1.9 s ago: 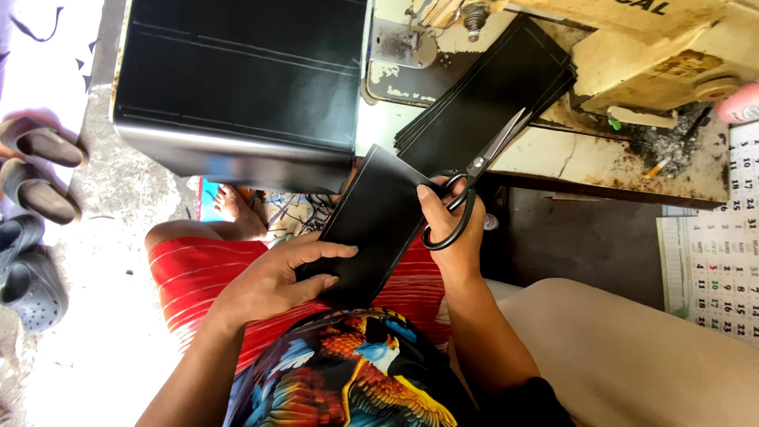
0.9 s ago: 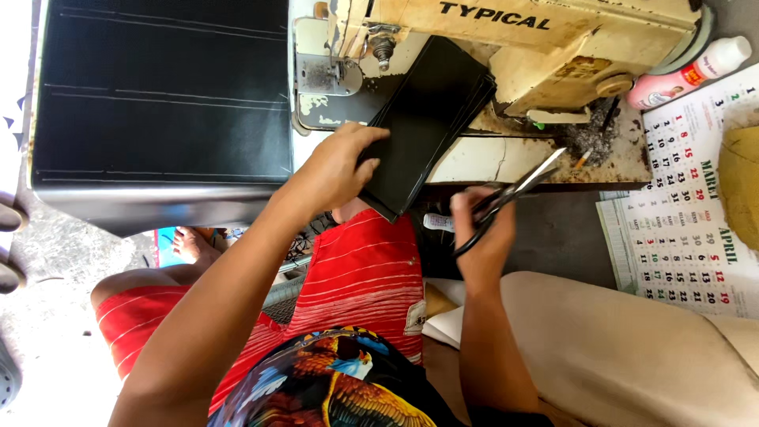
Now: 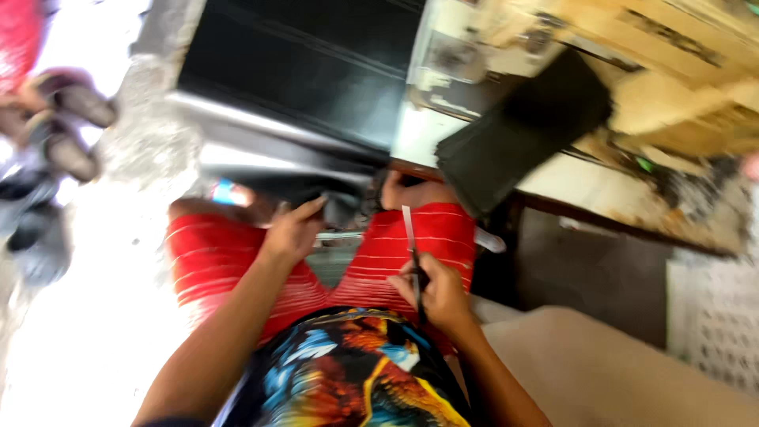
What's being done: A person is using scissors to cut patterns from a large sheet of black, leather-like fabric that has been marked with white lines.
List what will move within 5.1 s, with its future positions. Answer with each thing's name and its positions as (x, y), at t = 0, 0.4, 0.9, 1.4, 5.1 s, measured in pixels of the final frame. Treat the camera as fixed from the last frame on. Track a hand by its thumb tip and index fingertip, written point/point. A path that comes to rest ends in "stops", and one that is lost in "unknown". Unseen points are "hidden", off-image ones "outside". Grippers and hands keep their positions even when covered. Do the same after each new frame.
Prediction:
black-handled scissors: (415, 261) (484, 235) (625, 151) (624, 159) (624, 159)
large black leather sheet with white lines: (296, 83) (279, 83) (281, 69) (283, 56) (270, 54)
left hand: (324, 204)/(323, 192) (308, 248)/(300, 251) unknown
right hand: (392, 282)/(405, 275) (451, 253)/(473, 247) (600, 169)/(620, 162) (658, 193)/(678, 199) unknown

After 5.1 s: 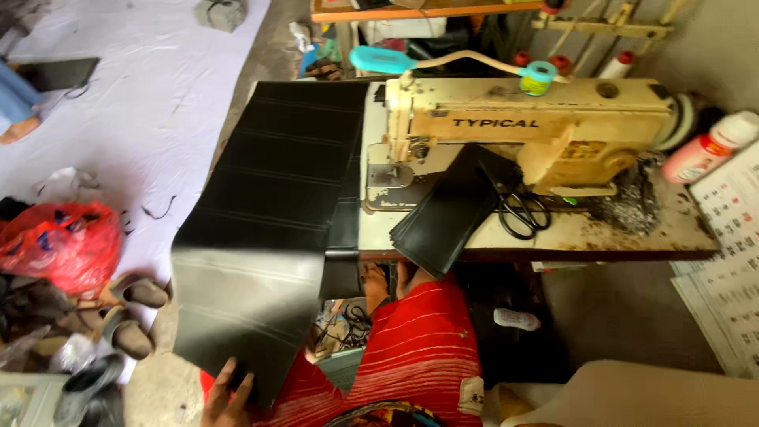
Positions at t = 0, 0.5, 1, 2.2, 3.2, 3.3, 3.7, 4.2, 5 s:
black-handled scissors: (508, 199) (508, 199) (508, 199) (313, 373) (302, 370) stops
large black leather sheet with white lines: (270, 213) (273, 217) (276, 220) (266, 277) stops
cigarette: hidden (575, 264) (594, 230) hidden hidden hidden hidden hidden hidden

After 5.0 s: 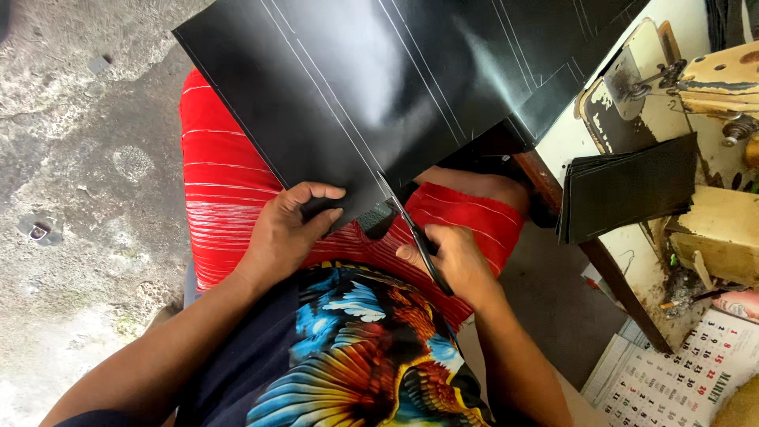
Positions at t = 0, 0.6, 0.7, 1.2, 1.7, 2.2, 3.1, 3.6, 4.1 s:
black-handled scissors: (413, 230) (401, 213) (401, 213) (390, 199) (381, 186) (375, 178) (351, 149) (351, 150) (341, 134)
large black leather sheet with white lines: (421, 77) (425, 56) (425, 56) (432, 38) (431, 33) (433, 17) (431, 0) outside outside
left hand: (336, 215)/(340, 197) (333, 215)/(335, 197) (334, 214)/(336, 196) (334, 214)/(337, 196) (338, 212)/(337, 182) (324, 203)/(334, 183) (314, 193)/(299, 140) (296, 179)/(289, 139) (287, 176)/(253, 90)
right hand: (400, 251)/(424, 261) (384, 231)/(414, 247) (383, 232)/(415, 249) (367, 209)/(401, 227) (356, 200)/(390, 217) (357, 201)/(388, 213) (325, 162)/(363, 181) (332, 166)/(370, 187) (317, 154)/(354, 169)

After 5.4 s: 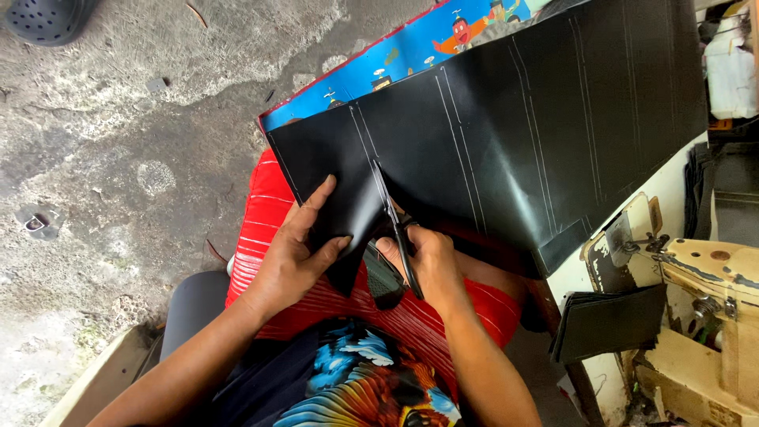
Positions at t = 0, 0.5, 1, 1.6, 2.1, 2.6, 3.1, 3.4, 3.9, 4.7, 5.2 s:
black-handled scissors: (395, 223) (389, 207) (382, 188) (378, 181) (373, 171) (463, 194) (592, 293) (706, 407) outside (507, 368) (471, 350)
large black leather sheet with white lines: (498, 142) (496, 145) (499, 142) (498, 141) (503, 140) (563, 152) (563, 152) (563, 152) (563, 152) (532, 164) (558, 186)
black rectangular leather piece: hidden hidden hidden hidden hidden (381, 236) (448, 276) (542, 317) (643, 337) (615, 325) (615, 325)
left hand: (344, 241)/(332, 180) (344, 243)/(332, 183) (343, 244)/(332, 185) (343, 245)/(331, 185) (343, 244)/(330, 185) (353, 304)/(386, 243) (411, 345)/(440, 336) (468, 360)/(494, 358) (603, 353)/(612, 350) (455, 217)/(441, 213) (456, 273)/(474, 233)
right hand: (372, 239)/(397, 261) (361, 221)/(390, 245) (358, 204)/(388, 227) (355, 198)/(385, 222) (352, 186)/(382, 213) (419, 216)/(415, 202) (532, 281)/(539, 278) (649, 357)/(653, 363) (747, 398)/outside (482, 362)/(488, 361) (448, 356)/(460, 348)

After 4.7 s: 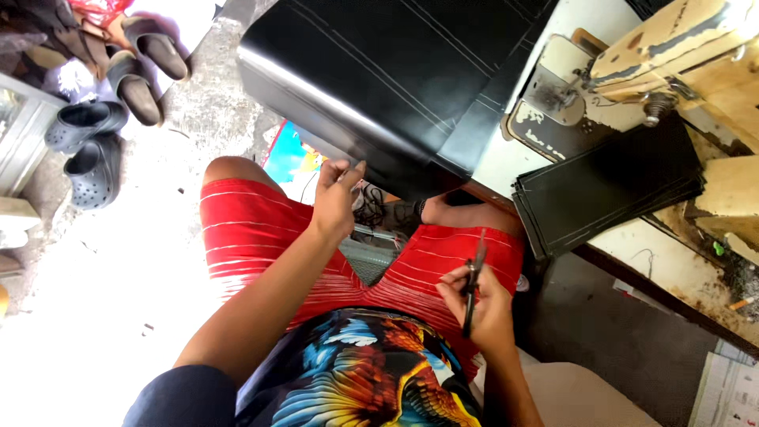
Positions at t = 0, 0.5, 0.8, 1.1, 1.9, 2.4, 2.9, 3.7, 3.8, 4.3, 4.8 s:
black-handled scissors: (473, 279) (427, 277) (421, 277) (411, 285) (389, 266) (389, 265) (384, 263) (381, 256) (376, 255) (357, 246) (341, 235)
large black leather sheet with white lines: (391, 77) (378, 81) (374, 98) (348, 139) (349, 137) (344, 136) (339, 137) (329, 125) (330, 123) (326, 111) (322, 101)
left hand: (361, 165)/(348, 168) (349, 209)/(349, 167) (329, 232)/(315, 192) (299, 256)/(258, 212) (315, 268)/(306, 244) (315, 267)/(309, 248) stops
right hand: (443, 284)/(450, 280) (403, 291)/(415, 279) (397, 297)/(411, 284) (393, 314)/(409, 290) (373, 284)/(387, 280) (376, 284)/(397, 281) (370, 285)/(402, 291) (378, 282)/(396, 284) (367, 280)/(393, 284) (334, 267)/(371, 272) (321, 251)/(356, 255)

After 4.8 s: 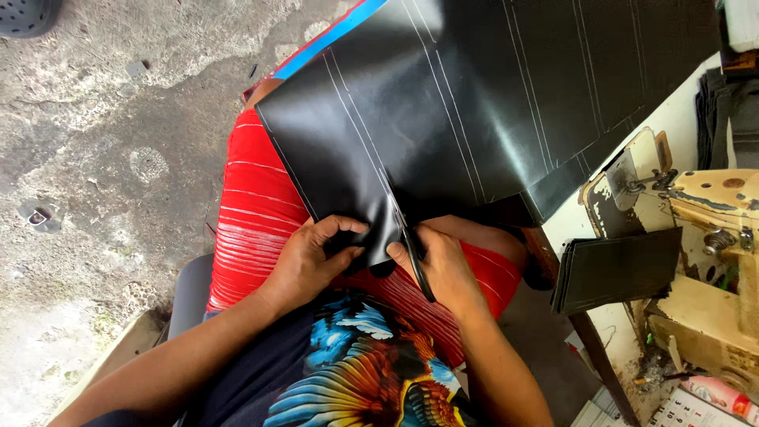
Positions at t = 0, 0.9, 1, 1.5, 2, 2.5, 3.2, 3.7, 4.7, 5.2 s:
black-handled scissors: (404, 232) (395, 212) (395, 211) (386, 192) (379, 174) (387, 186) (370, 158) (367, 152) (348, 119) (347, 118)
large black leather sheet with white lines: (480, 101) (485, 92) (483, 90) (484, 83) (482, 76) (486, 71) (467, 61) (462, 52) (463, 58) (465, 61)
left hand: (358, 252)/(362, 229) (355, 250)/(358, 218) (351, 238)/(360, 215) (348, 234)/(357, 209) (348, 237)/(344, 188) (308, 147)/(280, 97) (313, 147)/(279, 80) (311, 145)/(276, 78) (309, 150)/(276, 84) (311, 151)/(276, 85)
right hand: (382, 244)/(407, 257) (370, 223)/(403, 242) (373, 225)/(404, 244) (362, 210)/(396, 228) (354, 185)/(386, 203) (357, 196)/(386, 216) (344, 169)/(376, 191) (343, 164)/(373, 191) (317, 127)/(358, 154) (319, 122)/(359, 153)

